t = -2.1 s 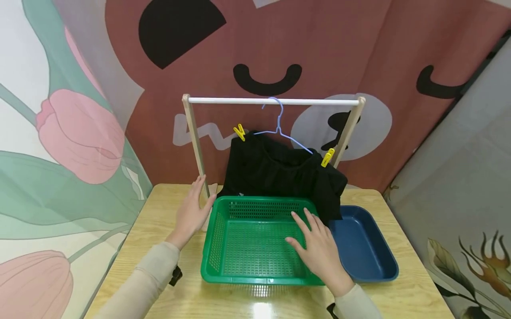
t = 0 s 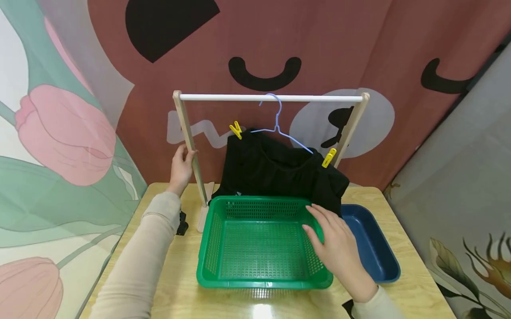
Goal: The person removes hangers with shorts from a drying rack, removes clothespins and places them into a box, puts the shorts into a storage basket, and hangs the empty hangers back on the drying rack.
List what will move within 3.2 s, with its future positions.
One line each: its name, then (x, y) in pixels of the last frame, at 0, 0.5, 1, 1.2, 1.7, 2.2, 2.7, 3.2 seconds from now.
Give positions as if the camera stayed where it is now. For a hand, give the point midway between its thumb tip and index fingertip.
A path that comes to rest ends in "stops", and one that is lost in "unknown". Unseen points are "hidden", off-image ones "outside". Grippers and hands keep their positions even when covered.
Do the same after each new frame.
light blue wire hanger: (277, 129) (277, 129) (277, 129) (277, 129) (278, 130) (282, 118) (280, 119) (279, 138)
yellow clothespin: (329, 158) (329, 158) (329, 158) (329, 158) (333, 155) (342, 142) (346, 141) (346, 160)
yellow clothespin: (236, 130) (236, 130) (236, 130) (236, 130) (233, 134) (232, 126) (227, 128) (221, 147)
left hand: (195, 147) (195, 146) (196, 146) (196, 146) (195, 147) (195, 145) (193, 145) (183, 156)
right hand: (307, 217) (333, 191) (337, 170) (333, 167) (336, 164) (347, 152) (350, 151) (349, 172)

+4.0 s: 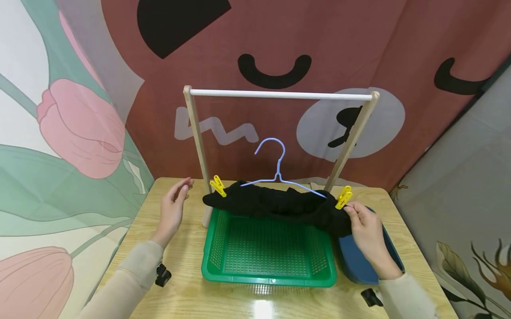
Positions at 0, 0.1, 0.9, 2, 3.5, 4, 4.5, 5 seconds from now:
black garment: (277, 204) (276, 206) (276, 214) (273, 217) stops
light blue wire hanger: (278, 178) (277, 181) (276, 193) (270, 206) (266, 199) stops
yellow clothespin: (343, 198) (342, 200) (338, 210) (331, 215) (327, 204) (333, 198) (346, 192) (360, 200)
yellow clothespin: (218, 186) (218, 189) (217, 200) (209, 219) stops
left hand: (189, 182) (190, 184) (212, 204) (209, 227) stops
right hand: (347, 209) (346, 211) (341, 221) (335, 225) (332, 207) (339, 201) (351, 194) (362, 202)

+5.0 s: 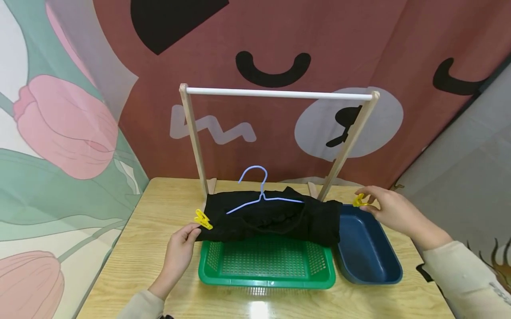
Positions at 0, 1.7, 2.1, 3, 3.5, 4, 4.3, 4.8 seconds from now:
yellow clothespin: (360, 201) (350, 247) stops
right hand: (361, 202) (353, 242) (354, 240) (356, 227) (352, 205) (317, 203) (288, 218) (250, 237)

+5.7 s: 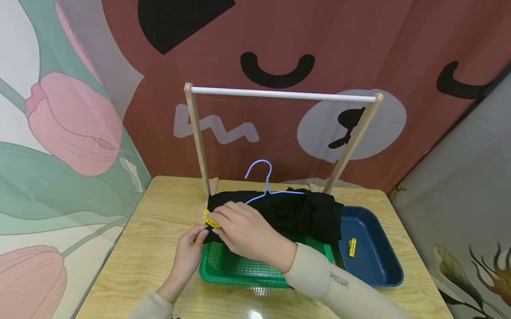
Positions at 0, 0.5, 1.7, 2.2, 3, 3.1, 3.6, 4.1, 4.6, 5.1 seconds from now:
yellow clothespin: (210, 220) (208, 221) hidden (213, 228) (255, 232) (262, 232) (285, 233) (308, 234) (326, 234) (340, 230)
right hand: (212, 224) (208, 221) (214, 224) (217, 228) (249, 237) (255, 237) (279, 238) (304, 239) (324, 238) (339, 232)

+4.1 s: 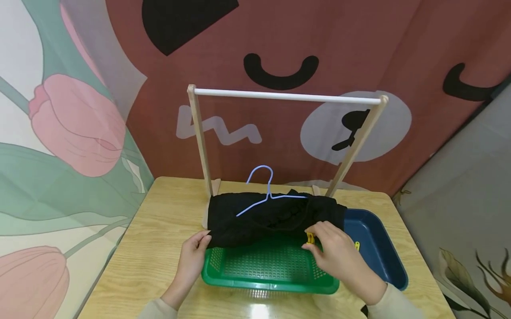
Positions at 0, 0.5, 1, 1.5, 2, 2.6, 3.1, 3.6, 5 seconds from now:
yellow clothespin: (311, 237) (329, 237) (344, 234) (357, 233) (365, 242) (365, 261) stops
right hand: (307, 242) (327, 242) (343, 236) (356, 235) (364, 242) (364, 258) (363, 257) (365, 252) (331, 209)

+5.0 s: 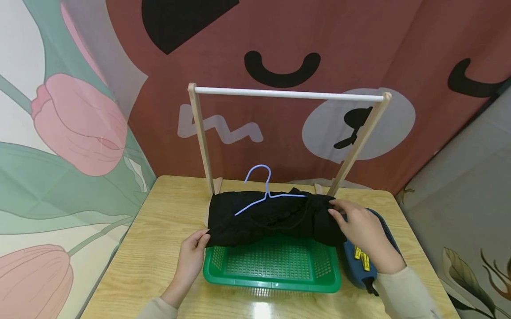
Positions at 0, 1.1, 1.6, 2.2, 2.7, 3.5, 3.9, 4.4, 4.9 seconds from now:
left hand: (213, 234) (208, 232) (208, 228) (212, 213) (225, 207) (234, 202) (249, 198) (254, 194) (253, 192)
right hand: (333, 208) (316, 201) (320, 202) (324, 201) (324, 203) (322, 208) (318, 205) (317, 204) (308, 206)

